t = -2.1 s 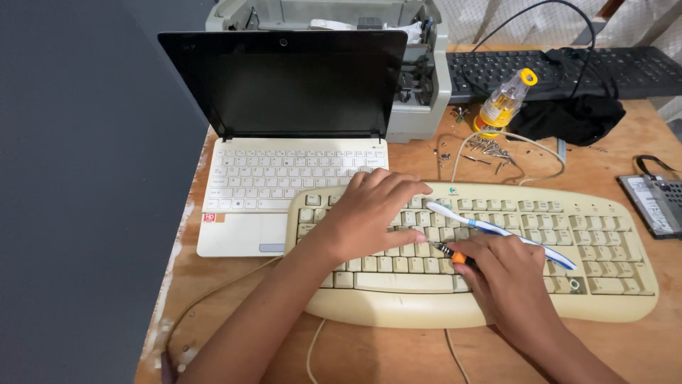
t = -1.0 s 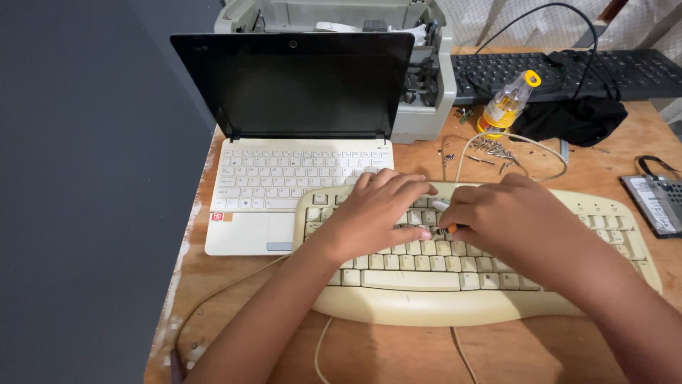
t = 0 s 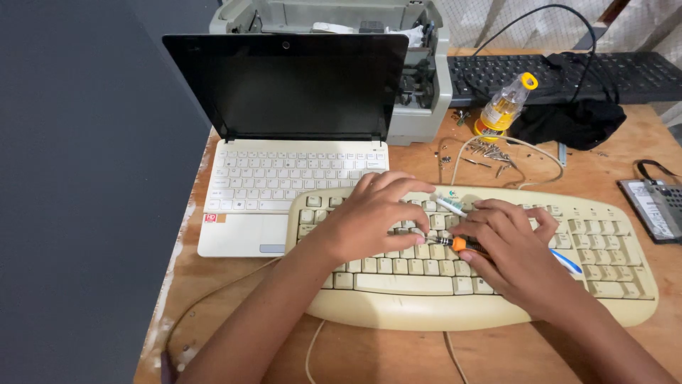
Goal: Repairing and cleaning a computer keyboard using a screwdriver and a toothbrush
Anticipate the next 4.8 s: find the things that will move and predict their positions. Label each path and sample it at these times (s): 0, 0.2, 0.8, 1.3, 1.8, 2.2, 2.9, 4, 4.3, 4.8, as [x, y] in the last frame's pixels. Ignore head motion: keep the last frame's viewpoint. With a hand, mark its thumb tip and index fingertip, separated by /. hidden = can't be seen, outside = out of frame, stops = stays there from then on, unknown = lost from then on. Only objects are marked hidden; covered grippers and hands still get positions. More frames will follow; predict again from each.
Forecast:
orange and black screwdriver: [461, 244] [462, 245] [460, 243] [461, 253] [467, 250] [458, 236] [451, 245] [470, 209] [444, 216] [445, 215]
beige keycap: [430, 236] [430, 236] [430, 236] [430, 236] [430, 236] [430, 236] [421, 231] [417, 200] stops
left hand: [420, 240]/[420, 236] [419, 241]/[419, 237] [419, 240]/[420, 237] [419, 239]/[421, 234] [419, 241]/[420, 235] [419, 241]/[421, 232] [418, 237]/[418, 230] [414, 206]/[417, 197] stops
right hand: [463, 250]/[452, 235] [463, 249]/[454, 237] [463, 254]/[463, 243] [460, 258]/[457, 244] [470, 261]/[461, 247] [467, 240]/[460, 235] [452, 253]/[445, 238] [467, 225]/[496, 176] [444, 233]/[459, 197] [443, 229]/[459, 196]

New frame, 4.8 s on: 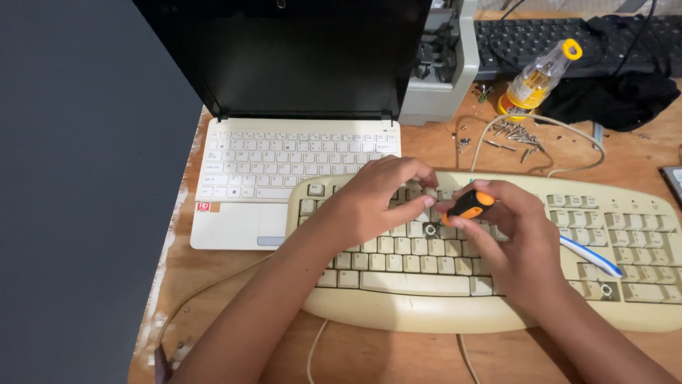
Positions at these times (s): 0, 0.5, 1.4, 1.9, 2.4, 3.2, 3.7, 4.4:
orange and black screwdriver: [464, 209] [456, 215] [448, 221] [469, 215] [456, 223] [455, 217] stops
right hand: [460, 225]/[482, 189] [454, 229]/[466, 199] [441, 232]/[452, 208] [463, 227]/[482, 200] [454, 239]/[456, 206] [451, 231]/[470, 202] [453, 226]/[473, 196] [454, 229]/[475, 196]

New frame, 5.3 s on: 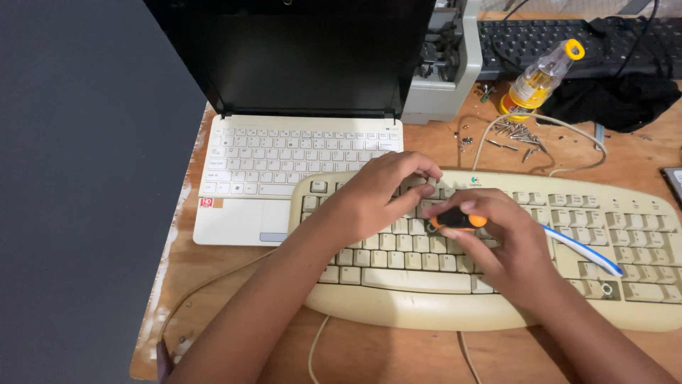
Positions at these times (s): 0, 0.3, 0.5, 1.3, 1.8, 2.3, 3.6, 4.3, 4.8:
orange and black screwdriver: [453, 220] [451, 226] [466, 216] [575, 199] [525, 218] [526, 223] [527, 220] [555, 205] [553, 204]
blue and white toothbrush: [549, 230] [549, 230] [549, 230] [556, 188] [502, 207] [503, 212] [504, 208] [532, 192] [527, 187]
beige keycap: [433, 182] [432, 183] [432, 182] [435, 168] [440, 163] [447, 165] [434, 153] [449, 174] [439, 216]
left hand: [424, 190]/[434, 179] [427, 191]/[435, 178] [426, 190]/[437, 178] [431, 184]/[436, 158] [449, 189]/[436, 154] [448, 187]/[448, 160] [429, 173]/[423, 171] [448, 182]/[449, 125] [430, 227]/[431, 211]
right hand: [452, 231]/[467, 210] [438, 242]/[435, 224] [461, 228]/[472, 202] [547, 211]/[543, 181] [503, 226]/[494, 202] [500, 228]/[492, 203] [501, 225]/[496, 199] [527, 210]/[527, 183] [525, 205]/[526, 181]

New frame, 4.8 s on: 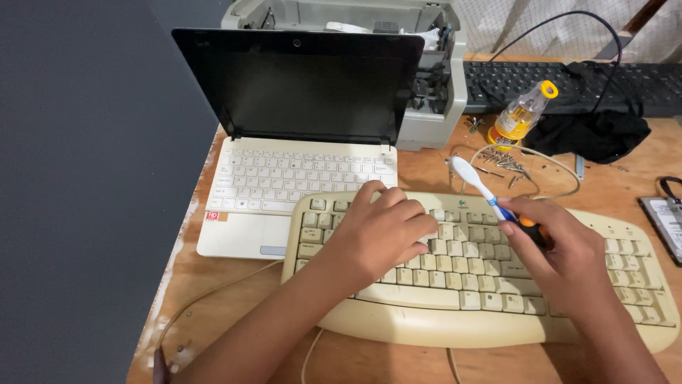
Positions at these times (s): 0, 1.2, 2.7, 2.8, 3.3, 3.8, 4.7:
left hand: [420, 247]/[420, 232] [422, 236]/[411, 237] [426, 247]/[418, 244] [427, 246]/[418, 248] [424, 239]/[416, 241] [428, 246]/[420, 244] [422, 248]/[424, 250]

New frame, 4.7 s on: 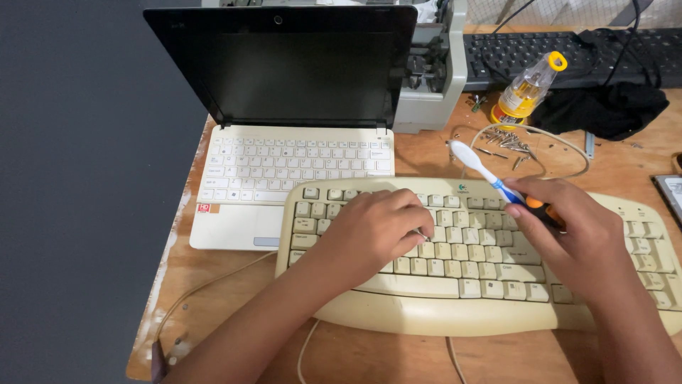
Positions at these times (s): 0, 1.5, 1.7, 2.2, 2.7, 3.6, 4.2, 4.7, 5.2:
orange and black screwdriver: [538, 206] [535, 204] [533, 203] [533, 201] [534, 201] [534, 202] [528, 197] [606, 192] [448, 206]
blue and white toothbrush: [506, 192] [502, 192] [500, 193] [504, 196] [505, 194] [508, 191] [499, 196] [448, 236] [448, 236]
left hand: [420, 235]/[422, 238] [422, 235]/[424, 238] [423, 234]/[422, 236] [422, 226]/[427, 225] [424, 235]/[428, 233] [404, 230]/[409, 243] [408, 236]/[420, 227] [410, 235]/[404, 228] [409, 238]/[405, 226]
right hand: [513, 211]/[512, 187] [511, 211]/[510, 186] [511, 208]/[509, 185] [512, 207]/[509, 182] [512, 205]/[511, 181] [511, 209]/[508, 183] [506, 209]/[508, 184] [608, 183]/[600, 155] [440, 209]/[447, 183]

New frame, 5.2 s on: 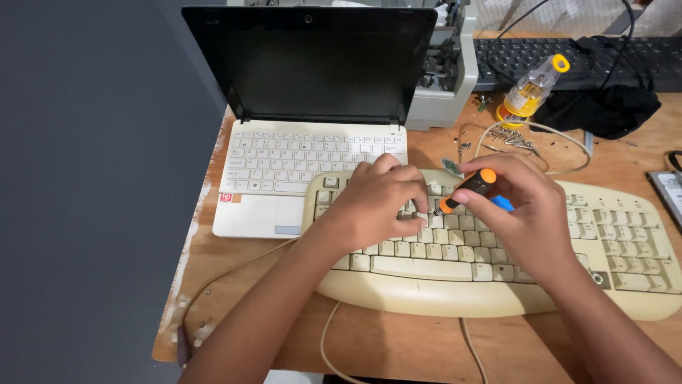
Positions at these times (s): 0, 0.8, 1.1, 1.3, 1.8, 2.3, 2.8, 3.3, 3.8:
orange and black screwdriver: [465, 192] [459, 202] [467, 213] [467, 225] [468, 232] [474, 224] [463, 239] [448, 230] [447, 230]
left hand: [424, 226]/[420, 215] [422, 223]/[419, 216] [424, 226]/[419, 216] [424, 226]/[420, 215] [424, 225]/[418, 216] [421, 225]/[417, 215] [424, 223]/[418, 216] [428, 214]/[420, 209] [426, 207]/[420, 210]
right hand: [457, 195]/[464, 170] [458, 215]/[482, 209] [470, 222]/[464, 206] [462, 234]/[461, 221] [451, 235]/[453, 226] [464, 236]/[469, 224] [435, 253]/[453, 239] [430, 241]/[436, 234] [440, 239]/[430, 218]

